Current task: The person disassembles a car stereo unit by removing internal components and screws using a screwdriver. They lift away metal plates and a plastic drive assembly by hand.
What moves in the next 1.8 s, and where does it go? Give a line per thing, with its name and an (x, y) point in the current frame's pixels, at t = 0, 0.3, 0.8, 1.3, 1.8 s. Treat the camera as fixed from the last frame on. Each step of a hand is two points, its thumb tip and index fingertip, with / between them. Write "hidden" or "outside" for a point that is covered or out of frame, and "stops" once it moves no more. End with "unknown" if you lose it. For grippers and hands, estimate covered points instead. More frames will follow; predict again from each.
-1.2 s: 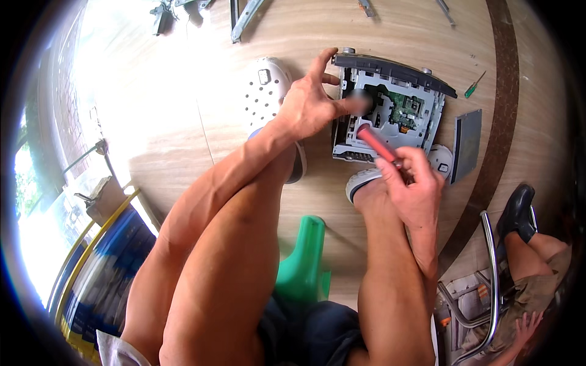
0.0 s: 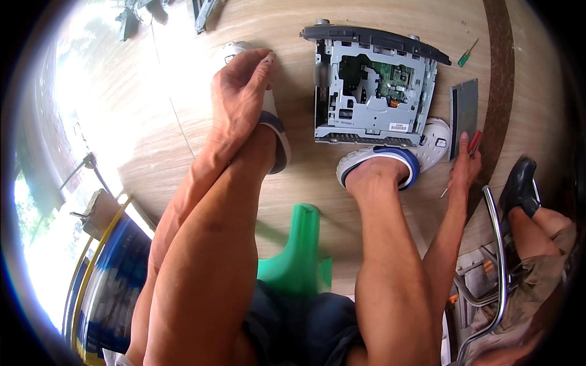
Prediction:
red-handled screwdriver: (470, 152) (466, 151) (480, 167) (489, 147) (454, 121)
gray metal cover plate: (464, 117) (462, 116) (471, 121) (451, 97) (383, 80)
right hand: (464, 132)/(464, 143) (462, 132)/(460, 147) (478, 153)/(476, 160) (480, 142)/(480, 135) (437, 121)/(439, 110)

